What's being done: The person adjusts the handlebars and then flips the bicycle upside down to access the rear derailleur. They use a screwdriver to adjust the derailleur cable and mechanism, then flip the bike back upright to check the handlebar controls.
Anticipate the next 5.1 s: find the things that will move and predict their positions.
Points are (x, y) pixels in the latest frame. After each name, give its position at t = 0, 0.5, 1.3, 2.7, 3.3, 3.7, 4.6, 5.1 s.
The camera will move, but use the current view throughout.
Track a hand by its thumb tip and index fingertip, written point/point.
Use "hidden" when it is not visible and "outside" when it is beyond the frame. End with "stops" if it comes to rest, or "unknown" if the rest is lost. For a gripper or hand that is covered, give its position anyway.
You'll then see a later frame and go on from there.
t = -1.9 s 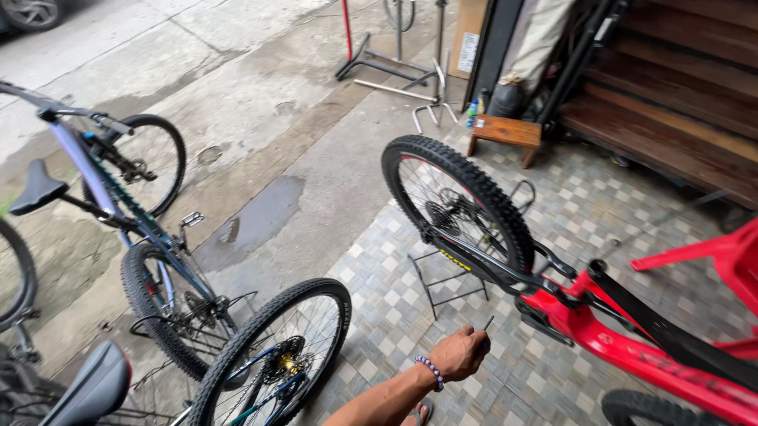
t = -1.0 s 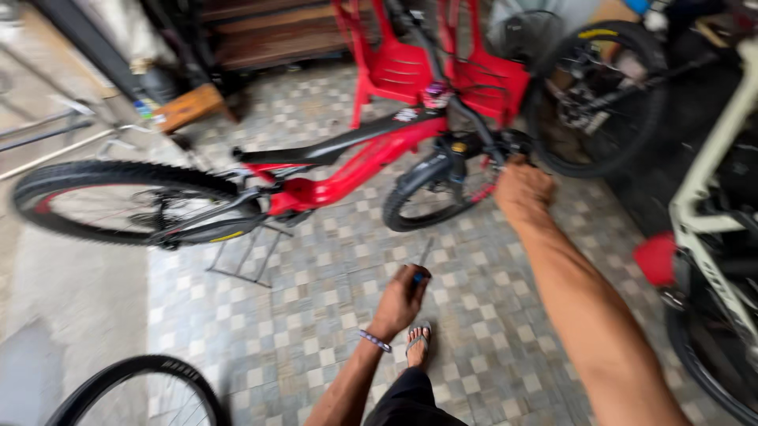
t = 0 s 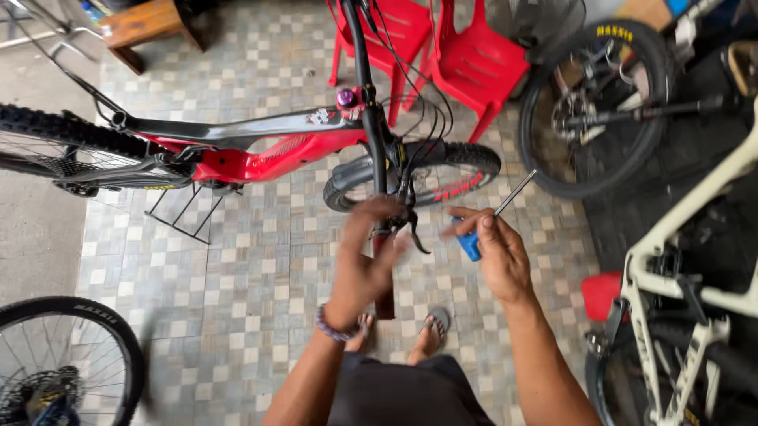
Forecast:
blue-handled T hex key: (483, 228) (428, 198) (373, 174) hidden hidden hidden (384, 170) (391, 191)
red and black mountain bike: (278, 159) (253, 172) (226, 180) (235, 174) (239, 171) (234, 175) stops
left hand: (399, 241)/(387, 213) (336, 192)/(382, 202) (359, 189)/(390, 206) (368, 193)/(393, 204) (366, 186)/(391, 205) (365, 186)/(389, 201) (371, 191)/(386, 204) (372, 193)/(382, 209)
right hand: (486, 219)/(460, 233) (417, 220)/(413, 183) (351, 181)/(385, 174) (304, 215)/(340, 211) (331, 176)/(347, 116) (345, 184)/(348, 126) (394, 192)/(375, 192) (414, 195)/(370, 170)

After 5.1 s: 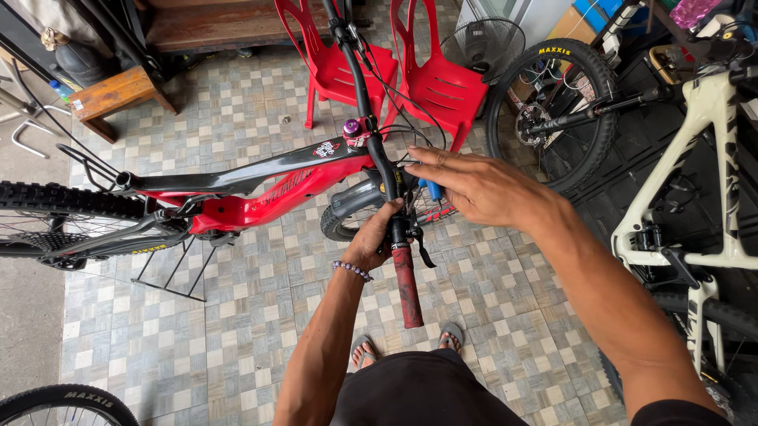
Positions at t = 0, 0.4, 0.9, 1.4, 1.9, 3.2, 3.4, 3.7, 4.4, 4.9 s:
blue-handled T hex key: (431, 186) (435, 180) (441, 182) (435, 168) (422, 175) (498, 171) (474, 197) (459, 207) (447, 225) (448, 232)
red and black mountain bike: (276, 194) (274, 190) (275, 190) (278, 191) (280, 191) (303, 183) (309, 182) (308, 184) (309, 178) (305, 185)
left hand: (399, 199)/(408, 214) (397, 196)/(406, 214) (396, 195)/(406, 211) (365, 239)/(415, 240) (415, 265)/(424, 259) (429, 265)/(438, 271) (433, 266)/(440, 273) (435, 264)/(440, 270) (436, 253)/(425, 245) (438, 256)/(431, 248)
right hand: (452, 188)/(411, 168) (462, 186)/(424, 172) (456, 183)/(426, 179) (431, 182)/(426, 136) (455, 191)/(421, 181) (494, 178)/(528, 183) (475, 201)/(506, 204) (459, 211)/(488, 212) (448, 227)/(477, 230) (449, 233)/(473, 235)

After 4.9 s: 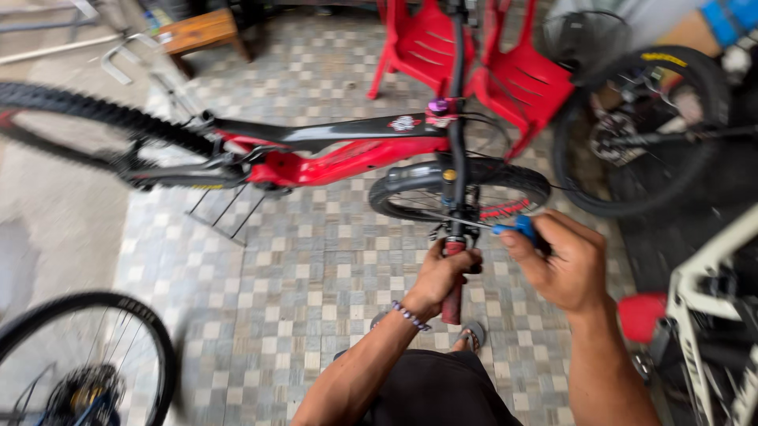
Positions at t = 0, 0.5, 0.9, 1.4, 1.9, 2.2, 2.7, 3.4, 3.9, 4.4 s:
blue-handled T hex key: (500, 230) outside hidden hidden hidden hidden hidden hidden hidden hidden
red and black mountain bike: (338, 160) (333, 157) (534, 154) stops
left hand: (473, 252)/(465, 243) (457, 247)/(448, 241) (513, 245)/(487, 208) outside outside outside outside outside outside outside
right hand: (502, 230)/(525, 236) (573, 254)/(590, 267) outside outside outside outside outside outside outside outside

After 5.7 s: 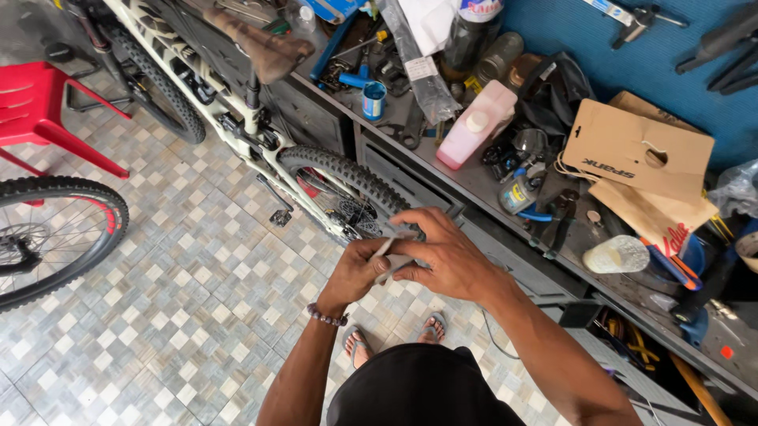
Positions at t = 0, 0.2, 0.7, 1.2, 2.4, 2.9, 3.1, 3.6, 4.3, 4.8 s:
small cardboard box with blue stripe: (392, 258) (384, 257) (360, 276) (377, 281) (503, 322) (524, 325) (522, 322) (492, 309) (472, 304) (504, 285)
small white paper packet: hidden hidden hidden hidden (618, 350) (624, 338) (617, 319) (597, 309) (608, 299) (540, 297)
left hand: (384, 267)/(406, 247) (383, 279)/(399, 249) (365, 307)/(377, 250) (375, 318)/(394, 262) (461, 354)/(509, 312) (481, 361)/(532, 311) (479, 357)/(531, 307) (464, 343)/(497, 293) (456, 317)/(470, 292) (510, 299)/(505, 283)
right hand: (397, 282)/(392, 253) (399, 280)/(399, 259) (386, 299)/(385, 283) (395, 299)/(399, 289) (637, 363)/(639, 358) (642, 349)/(660, 339) (611, 333)/(654, 322) (575, 312)/(595, 312) (617, 296)/(606, 290) (557, 302)/(559, 292)

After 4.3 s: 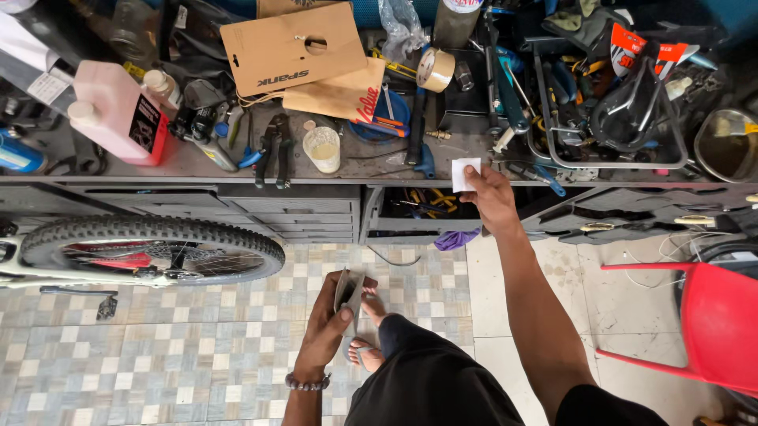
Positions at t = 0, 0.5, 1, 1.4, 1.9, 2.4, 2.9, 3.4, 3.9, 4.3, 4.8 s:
small cardboard box with blue stripe: (349, 293) (360, 254) hidden hidden hidden hidden hidden hidden hidden hidden hidden
small white paper packet: (465, 174) (410, 227) (384, 237) (360, 246) (367, 242) (368, 236) (362, 246) (366, 246) (374, 246) (379, 250) (387, 253)
left hand: (350, 312)/(356, 271) (383, 254)/(370, 244) (371, 244)/(367, 239) (354, 255)/(349, 255) (357, 243)/(354, 235) (361, 243)/(347, 237) (355, 248)/(345, 241) (352, 247)/(344, 243) (360, 244)/(355, 237) (368, 249)/(363, 240) (377, 247)/(370, 243)
right hand: (467, 168)/(460, 168) (422, 220)/(419, 209) (381, 242)/(382, 236) (379, 207)/(383, 203) (375, 232)/(366, 226) (379, 224)/(385, 226) (378, 250)/(378, 241) (376, 249)/(376, 243) (382, 247)/(377, 237) (385, 248)/(379, 237) (395, 247)/(393, 238)

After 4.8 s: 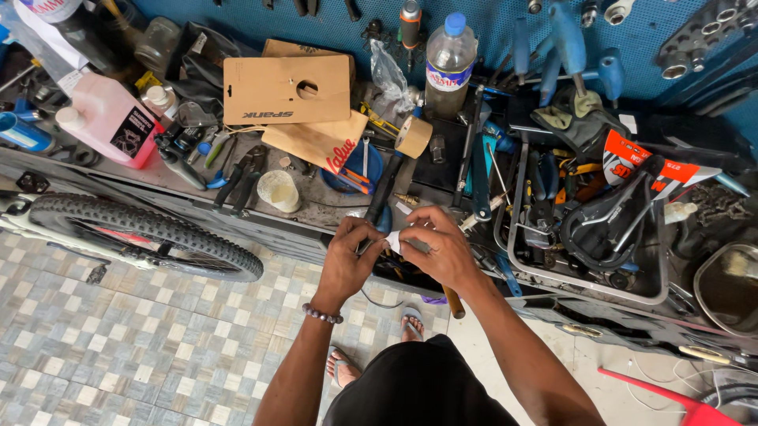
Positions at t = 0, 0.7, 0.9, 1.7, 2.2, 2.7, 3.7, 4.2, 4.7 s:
small cardboard box with blue stripe: hidden (367, 217) (364, 230) (384, 240) (386, 232) (390, 230) (435, 204) (427, 217) hidden
small white paper packet: (393, 241) (401, 225) (401, 225) (401, 225) (401, 225) (401, 225) (401, 225) hidden hidden
small dark brake pad: hidden hidden hidden hidden hidden hidden (371, 246) (375, 243) (390, 218)
left hand: (385, 244)/(380, 239) (383, 217)/(371, 203) (341, 194)/(361, 191) (378, 246)/(377, 205) (393, 252)/(371, 218) (376, 243)/(364, 252) (348, 219)/(373, 219) (346, 213)/(380, 216) (348, 220)/(385, 223)
right hand: (402, 250)/(403, 241) (440, 230)/(451, 226) (437, 238)/(436, 222) (416, 227)/(393, 226) (421, 222)/(406, 223) (425, 217)/(411, 225) (443, 189)/(453, 179) (384, 264)/(379, 235) (398, 227)/(392, 218)

